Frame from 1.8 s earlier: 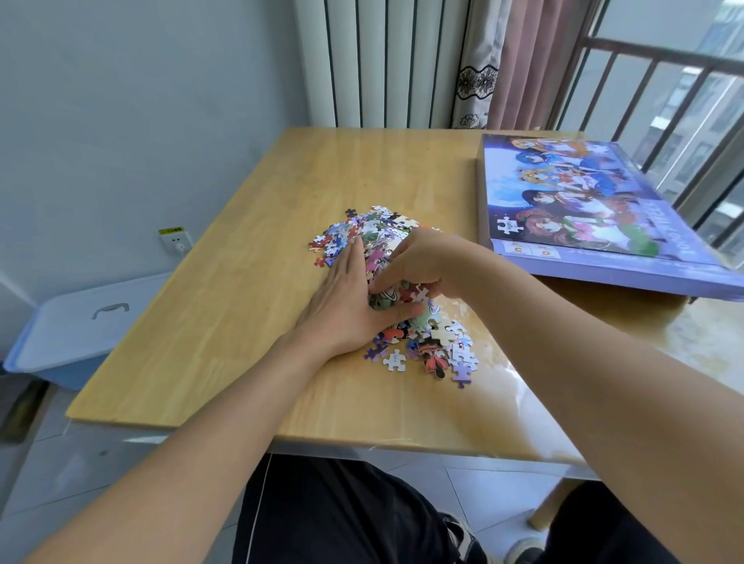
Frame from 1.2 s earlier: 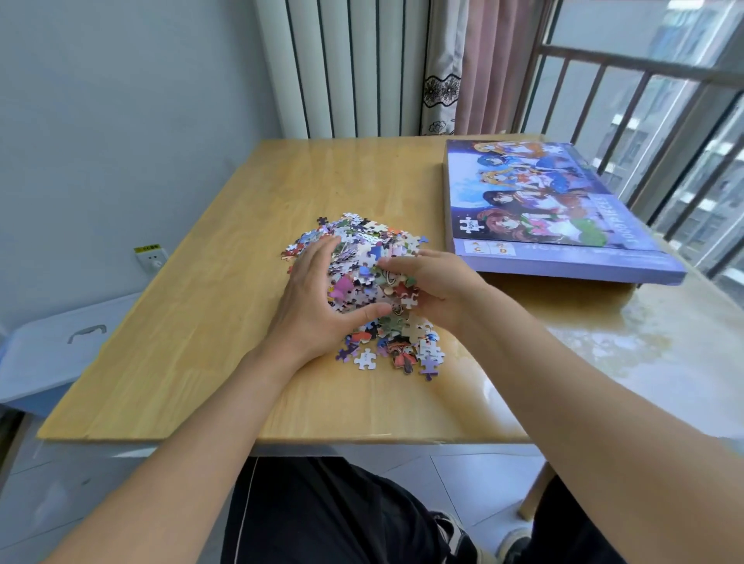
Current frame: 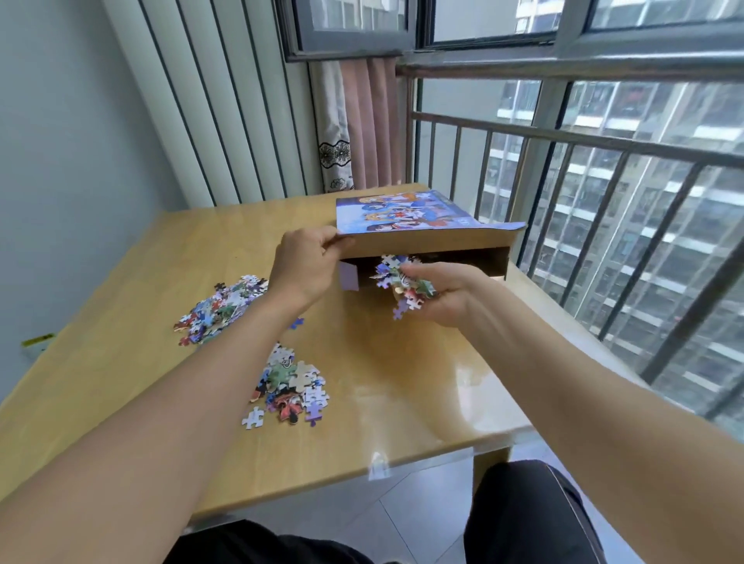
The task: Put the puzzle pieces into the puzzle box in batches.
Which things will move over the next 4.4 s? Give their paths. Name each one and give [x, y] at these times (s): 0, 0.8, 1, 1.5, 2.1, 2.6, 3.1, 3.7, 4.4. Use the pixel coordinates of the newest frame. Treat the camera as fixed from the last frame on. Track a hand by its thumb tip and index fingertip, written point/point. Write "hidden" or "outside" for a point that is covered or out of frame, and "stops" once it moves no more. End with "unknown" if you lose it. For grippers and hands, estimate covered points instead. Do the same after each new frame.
purple puzzle box: [413, 227] [416, 220] [416, 218] [420, 186] [394, 142] [398, 227] [393, 237] stops
pile of puzzle pieces: [262, 343] [262, 343] [262, 343] [262, 343] [262, 343] [262, 343] [262, 343] [261, 357] [269, 366]
handful of puzzle pieces: [402, 283] [405, 258] [404, 253] [397, 213] hidden hidden hidden hidden hidden
left hand: [347, 235]/[351, 237] [348, 224]/[344, 240] [346, 217]/[344, 232] [335, 167]/[337, 186] [309, 86]/[311, 93] [340, 244]/[339, 251] [313, 280]/[319, 270] [213, 315]/[204, 299] [238, 309]/[234, 281]
right hand: [398, 276]/[396, 275] [487, 219]/[437, 214] [458, 212]/[435, 220] [440, 223]/[433, 222] [432, 150]/[417, 154] [387, 339]/[383, 310] [332, 348]/[333, 340] [243, 284]/[280, 270] [217, 309]/[248, 308]

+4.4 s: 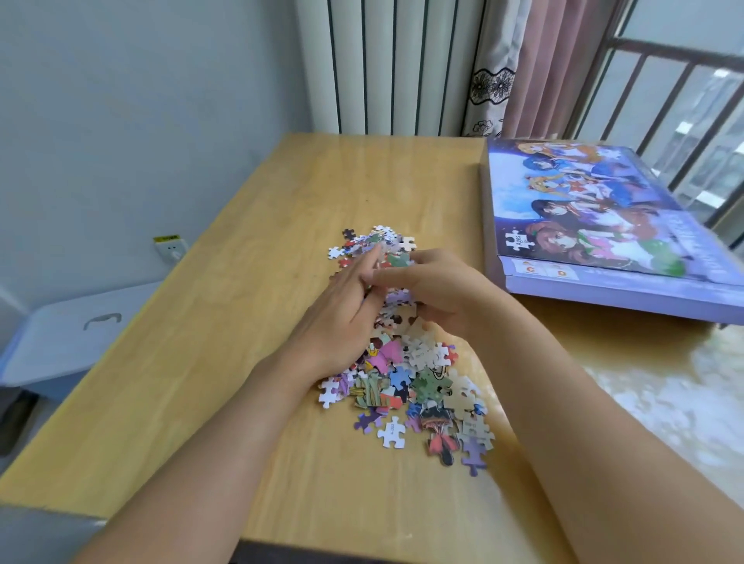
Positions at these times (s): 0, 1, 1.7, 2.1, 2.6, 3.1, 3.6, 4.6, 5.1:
purple puzzle box: [599, 221] [599, 221] [599, 221] [599, 221] [637, 199] [665, 195] [672, 130] [667, 88] [588, 211]
handful of puzzle pieces: [398, 293] [446, 292] [506, 272] [577, 364] [671, 281] [632, 239] [633, 171] [651, 134] hidden
left hand: [385, 280]/[381, 239] [401, 306]/[390, 249] [432, 292]/[442, 246] [483, 279]/[513, 251] [564, 199]/[550, 202] [593, 171]/[587, 167] [578, 65]/[572, 79] [605, 20]/[550, 84] [510, 253]/[501, 262]
right hand: [360, 274]/[389, 275] [425, 312]/[438, 288] [491, 285]/[507, 268] [573, 372]/[566, 351] [661, 278]/[659, 277] [673, 225]/[655, 206] [710, 188]/[711, 186] outside [544, 326]/[548, 325]

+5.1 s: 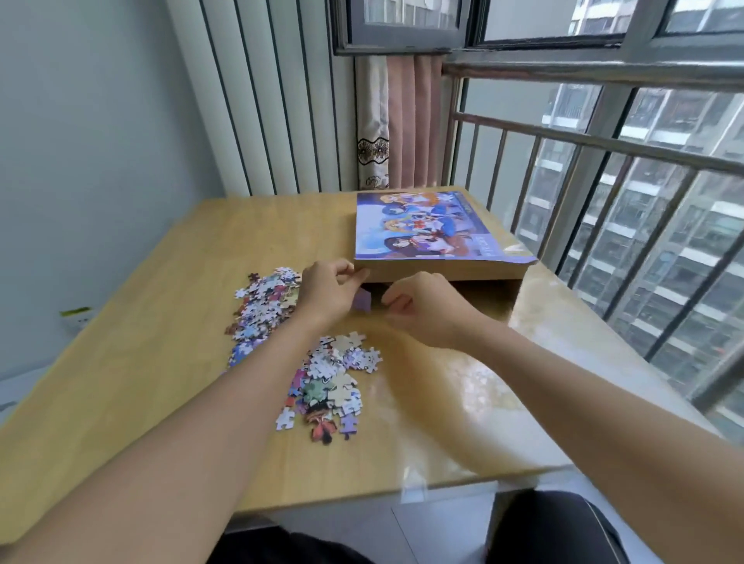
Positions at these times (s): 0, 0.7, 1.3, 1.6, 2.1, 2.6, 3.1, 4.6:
purple puzzle box: [428, 236] [430, 246] [430, 246] [430, 246] [430, 246] [430, 246] [430, 246] [442, 221]
pile of puzzle pieces: [314, 355] [314, 355] [308, 371] [307, 372] stops
handful of puzzle pieces: hidden hidden hidden hidden hidden [261, 314] [285, 307] [431, 253]
left hand: [367, 271]/[364, 279] [229, 296]/[227, 282] [232, 304]/[243, 286] [232, 303]/[252, 290] [238, 312]/[244, 292] [248, 302]/[233, 264] [247, 297]/[245, 265] [386, 221]/[381, 228]
right hand: [389, 317]/[394, 318] [274, 275]/[286, 252] [242, 335]/[246, 301] [239, 337]/[288, 296] [246, 342]/[268, 312] [228, 303]/[240, 309] [263, 310]/[284, 303] [436, 243]/[437, 244]

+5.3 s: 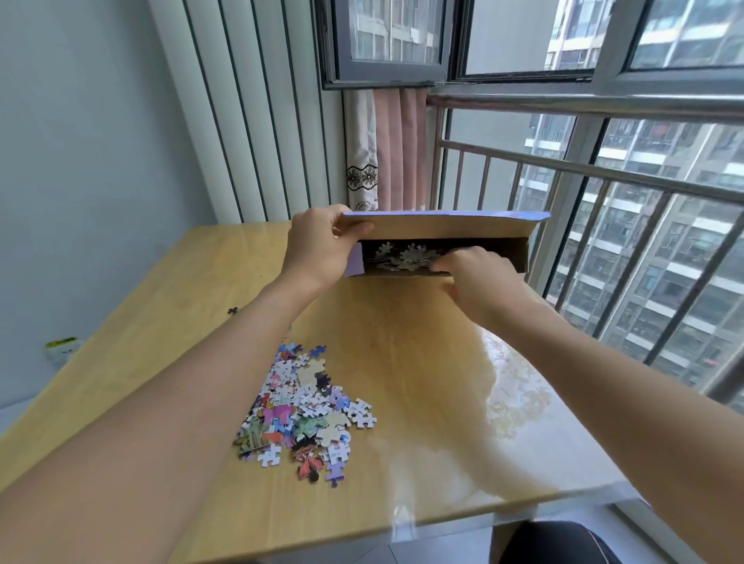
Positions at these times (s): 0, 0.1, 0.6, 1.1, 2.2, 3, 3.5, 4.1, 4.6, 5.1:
purple puzzle box: [439, 240] [440, 220] [421, 177] [399, 268] [401, 275] stops
pile of puzzle pieces: [302, 413] [302, 413] [302, 413] [302, 413] [305, 414] [261, 411] [265, 402] [282, 400] stops
handful of puzzle pieces: [405, 257] [403, 239] hidden hidden hidden hidden hidden hidden hidden hidden
left hand: [366, 223]/[363, 230] [360, 199]/[360, 206] [334, 135]/[337, 151] [327, 296]/[331, 296] [219, 336]/[227, 322] [243, 344]/[260, 330] [272, 455]/[240, 361] [301, 434]/[260, 358] [295, 429]/[242, 345] [310, 440]/[243, 325]
right hand: [448, 277]/[435, 270] [448, 248]/[436, 249] [439, 187]/[429, 194] [331, 373]/[348, 351] [234, 348]/[228, 351] [248, 437]/[272, 342] [262, 436]/[276, 347] [261, 395]/[302, 378] [234, 400]/[278, 377] [245, 419]/[262, 386]

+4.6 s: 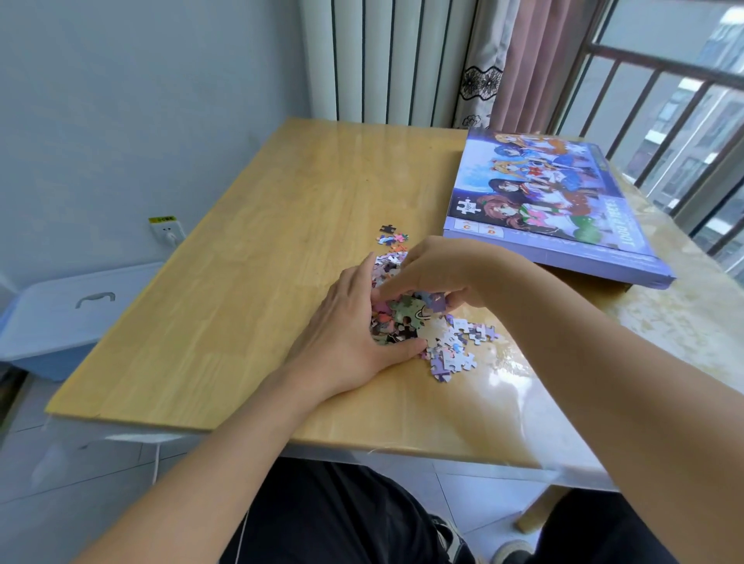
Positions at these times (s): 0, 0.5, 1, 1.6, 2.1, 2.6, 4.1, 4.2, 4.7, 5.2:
purple puzzle box: [549, 200] [549, 200] [549, 200] [549, 200] [549, 200] [560, 189] [631, 53] [628, 62] [567, 195] [566, 203]
pile of puzzle pieces: [413, 316] [425, 314] [418, 334] [447, 332] stops
handful of puzzle pieces: hidden hidden [383, 286] [441, 264] [474, 285] [543, 294] hidden hidden hidden hidden
left hand: [429, 343]/[376, 245] [444, 358]/[382, 223] [346, 238]/[349, 221] [412, 253]/[415, 232] [436, 254]/[432, 216] [476, 193]/[484, 198] outside outside [490, 203]/[487, 211] [483, 258]/[483, 226]
right hand: [366, 301]/[401, 288] [377, 322]/[386, 293] [372, 332]/[381, 271] [423, 252]/[420, 254] [452, 269]/[442, 272] [520, 275]/[506, 287] [682, 50]/[660, 57] [674, 71]/[650, 82] [547, 356]/[568, 341] [538, 345]/[529, 329]

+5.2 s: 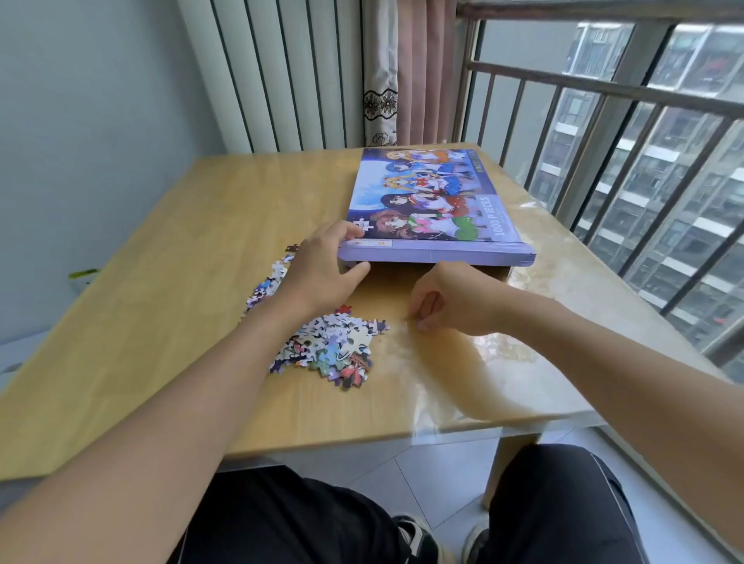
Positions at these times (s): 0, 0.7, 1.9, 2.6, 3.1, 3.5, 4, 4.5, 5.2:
purple puzzle box: [428, 203] [421, 207] [421, 207] [421, 207] [421, 207] [421, 207] [421, 207] [433, 191] [471, 141]
pile of puzzle pieces: [325, 340] [301, 326] [299, 314] [294, 316] [298, 317] [300, 331] stops
handful of puzzle pieces: hidden hidden hidden hidden hidden [305, 298] [344, 304] [418, 283] [433, 171]
left hand: [365, 261]/[362, 233] [334, 378]/[277, 280] [316, 343]/[270, 269] [306, 337]/[266, 284] [316, 328]/[263, 266] [304, 312]/[274, 249] [282, 270]/[285, 234] [368, 212]/[365, 219] [396, 124]/[374, 140]
right hand: [424, 329]/[415, 317] [272, 244]/[268, 235] [317, 331]/[338, 284] [286, 342]/[321, 318] [280, 336]/[305, 320] [287, 320]/[299, 306] [332, 307]/[335, 303] [405, 281]/[400, 285] [459, 155]/[450, 143]

